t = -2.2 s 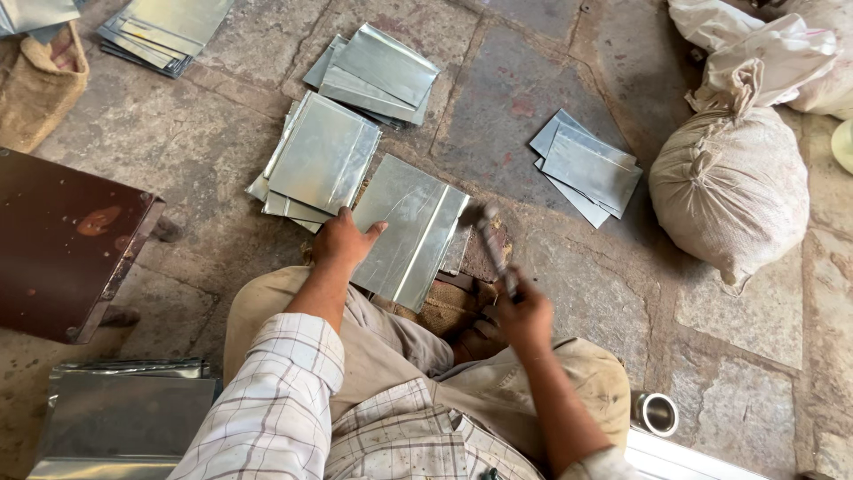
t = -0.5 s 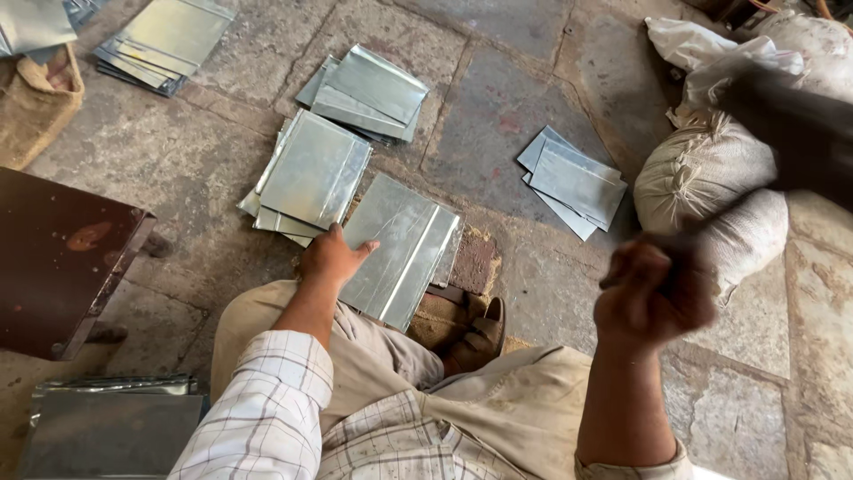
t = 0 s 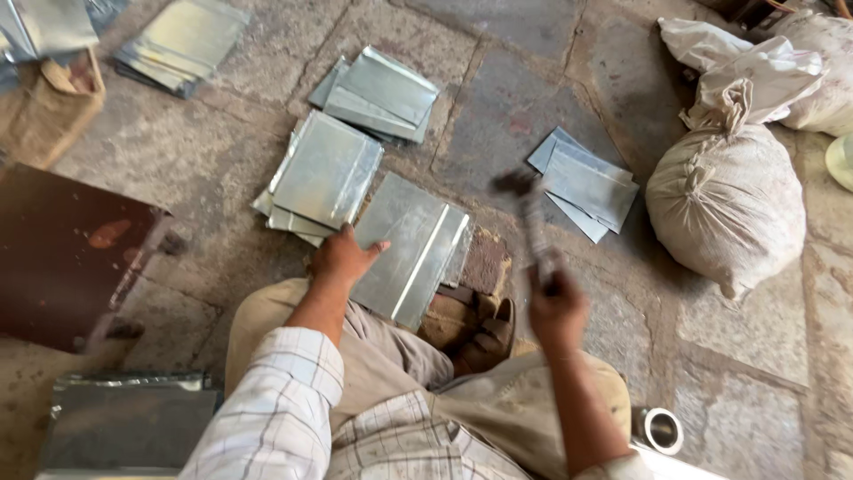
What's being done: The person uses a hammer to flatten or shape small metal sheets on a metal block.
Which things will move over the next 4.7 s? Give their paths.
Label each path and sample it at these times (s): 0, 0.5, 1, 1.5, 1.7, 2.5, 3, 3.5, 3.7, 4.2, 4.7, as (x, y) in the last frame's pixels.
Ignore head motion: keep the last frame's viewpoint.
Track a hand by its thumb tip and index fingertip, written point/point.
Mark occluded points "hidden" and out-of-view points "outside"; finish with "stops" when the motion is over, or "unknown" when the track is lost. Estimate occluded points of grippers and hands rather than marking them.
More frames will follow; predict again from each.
ball-peen hammer: (534, 229) (511, 276) (768, 264) (533, 208) (737, 273) (702, 258) (585, 181) (495, 241) (509, 226) (519, 309) (499, 310)
left hand: (387, 248)/(346, 233) (386, 250)/(343, 230) (385, 248)/(342, 229) (386, 253)/(347, 238) (386, 250)/(346, 232) (387, 254)/(346, 237) (386, 256)/(345, 239) (384, 257)/(345, 244) (386, 256)/(346, 240) (377, 252)/(344, 241) (370, 234)/(354, 244)
right hand: (533, 274)/(543, 274) (511, 294)/(513, 283) (618, 269)/(637, 251) (535, 257)/(551, 248) (627, 279)/(644, 265) (601, 269)/(616, 255) (568, 245)/(584, 225) (498, 278)/(509, 262) (503, 268)/(512, 250) (509, 317)/(507, 323) (493, 326)/(494, 331)

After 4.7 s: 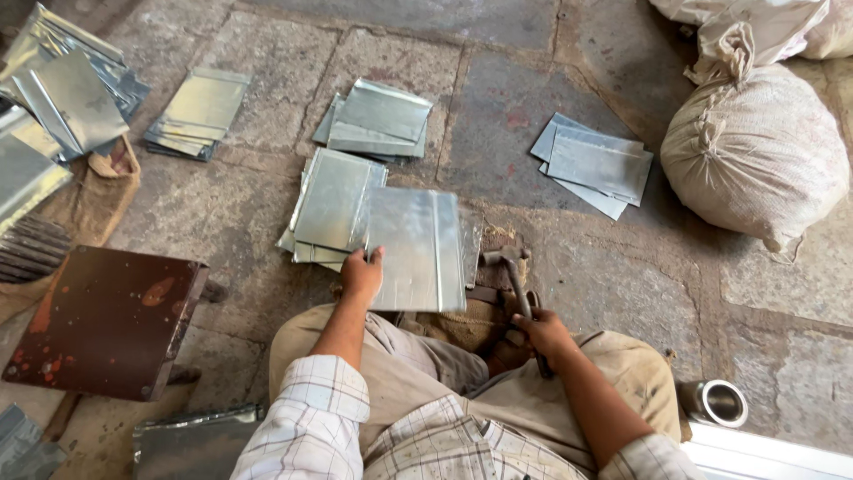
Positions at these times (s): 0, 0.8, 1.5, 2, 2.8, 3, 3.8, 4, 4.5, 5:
ball-peen hammer: (520, 296) (525, 302) (627, 271) (590, 187) (661, 206) (504, 280) (493, 284) (522, 217) (494, 285) (647, 234)
left hand: (383, 247)/(371, 259) (397, 250)/(384, 252) (403, 242)/(381, 254) (406, 242)/(385, 255) stops
right hand: (517, 313)/(519, 317) (521, 297)/(516, 300) (538, 286)/(535, 270) (569, 227)/(569, 209) (592, 238)/(589, 218) (505, 295)/(507, 281) (503, 295)/(508, 284) (530, 248)/(528, 244) (506, 303)/(509, 290) (550, 250)/(551, 241)

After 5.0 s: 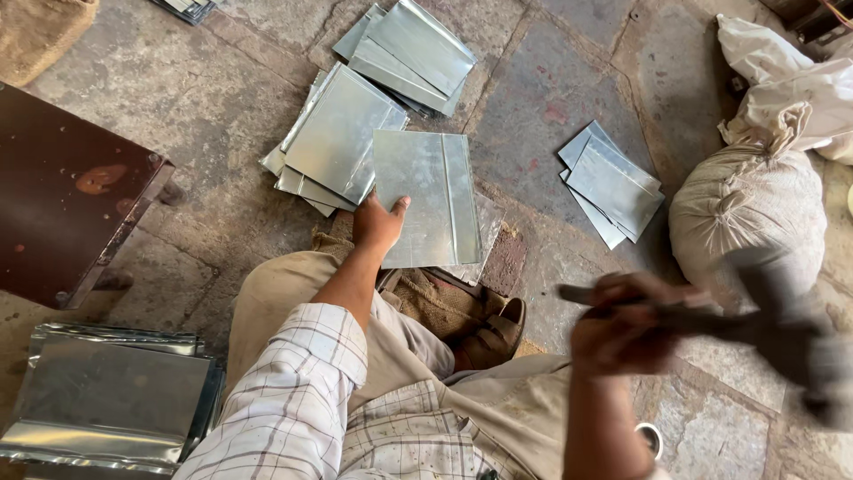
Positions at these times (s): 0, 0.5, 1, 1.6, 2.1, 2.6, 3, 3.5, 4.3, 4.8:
ball-peen hammer: (706, 321) (566, 227) (480, 261) (485, 267) (498, 265) (485, 294) (682, 262) (491, 219) (520, 206) (571, 244)
creased rectangular metal sheet: (425, 199) (426, 194) (425, 202) (426, 195) (424, 191) (426, 201) (433, 242) (426, 242) stops
left hand: (408, 199)/(377, 194) (409, 198)/(384, 192) (408, 197)/(380, 195) (410, 193)/(375, 191) (407, 192)/(370, 182) (408, 203)/(384, 201) (410, 225)/(376, 206) (404, 231)/(380, 193) stops
right hand: (587, 288)/(590, 278) (553, 267)/(560, 251) (487, 290)/(497, 264) (493, 292)/(499, 279) (494, 298)/(506, 281) (489, 319)/(499, 302) (661, 304)/(667, 287) (503, 242)/(508, 228) (520, 239)/(534, 223) (549, 264)/(557, 244)

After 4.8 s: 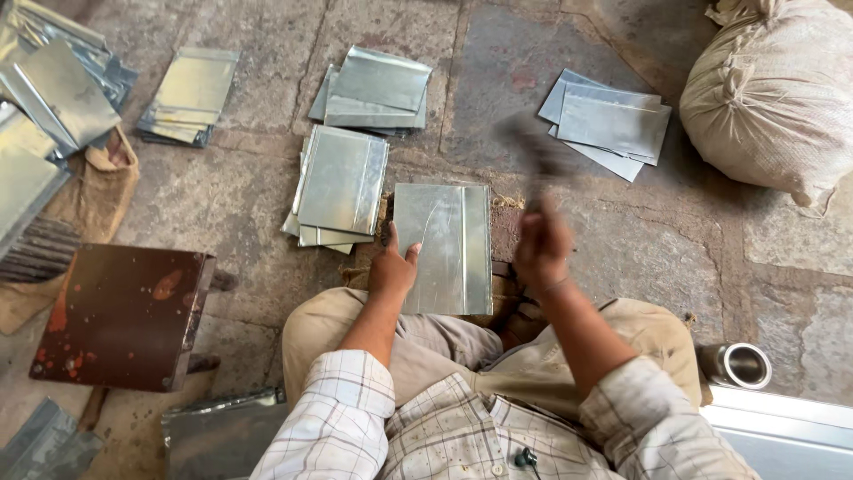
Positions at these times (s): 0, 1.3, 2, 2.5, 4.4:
ball-peen hammer: (538, 187) (655, 160) (773, 168) (561, 153) (535, 242)
creased rectangular metal sheet: (443, 249) (442, 243) (441, 240) (438, 240) (435, 226)
left hand: (419, 245)/(390, 222) (417, 239)/(389, 217) (414, 238)/(384, 216) (410, 238)/(370, 219) (403, 231)/(369, 218)
right hand: (528, 212)/(527, 192) (592, 198)/(589, 186) (621, 197)/(640, 178) (564, 196)/(572, 206) (541, 269)/(537, 258)

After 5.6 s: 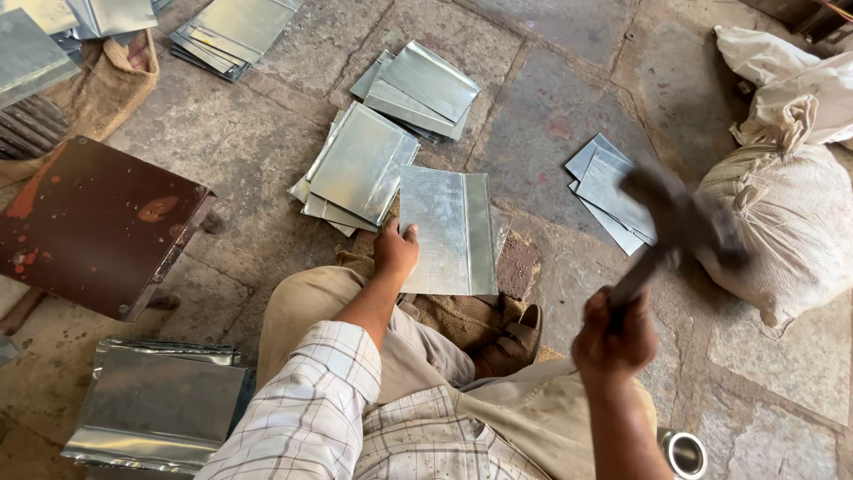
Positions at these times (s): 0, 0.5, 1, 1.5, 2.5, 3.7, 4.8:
ball-peen hammer: (650, 263) (523, 279) (523, 302) (530, 318) (632, 399) (699, 431) (569, 308)
creased rectangular metal sheet: (445, 231) (444, 227) (423, 235) (364, 203) (266, 149) (572, 102) (473, 189)
left hand: (413, 225)/(396, 218) (410, 224)/(395, 218) (388, 221)/(378, 220) (302, 202)/(303, 204) (156, 178)/(164, 161) (536, 71)/(515, 74) (437, 185)/(419, 184)
right hand: (612, 309)/(613, 295) (524, 324)/(534, 303) (515, 328)/(514, 323) (530, 329)/(529, 332) (624, 379)/(631, 393) (682, 418)/(693, 442) (556, 308)/(561, 315)

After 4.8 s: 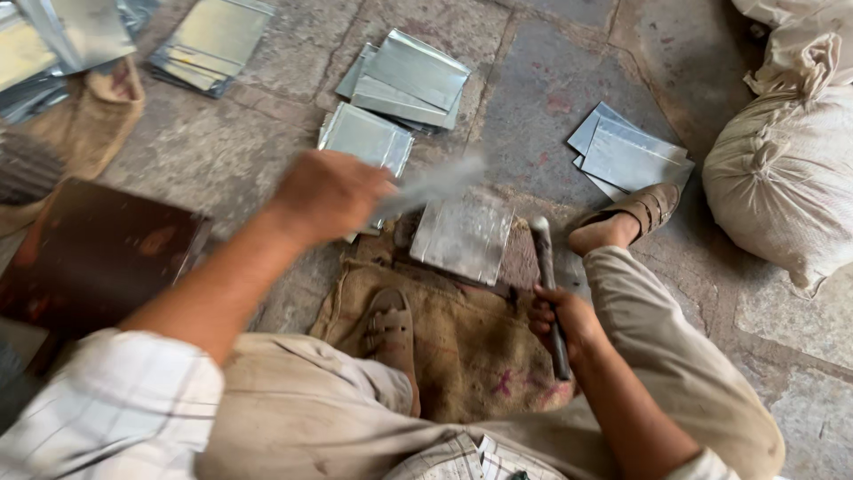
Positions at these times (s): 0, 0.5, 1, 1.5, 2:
ball-peen hammer: (549, 287) (584, 278) (540, 293) (789, 323) (568, 259)
creased rectangular metal sheet: (426, 187) (446, 243) (446, 236) (434, 204) (439, 208)
left hand: (390, 187)/(373, 188) (393, 241)/(403, 238) (421, 210)/(392, 222) (419, 205)/(375, 203) (429, 204)/(386, 196)
right hand: (537, 288)/(542, 295) (570, 283)/(575, 284) (533, 296)/(533, 296) (608, 255)/(612, 253) (559, 288)/(557, 294)

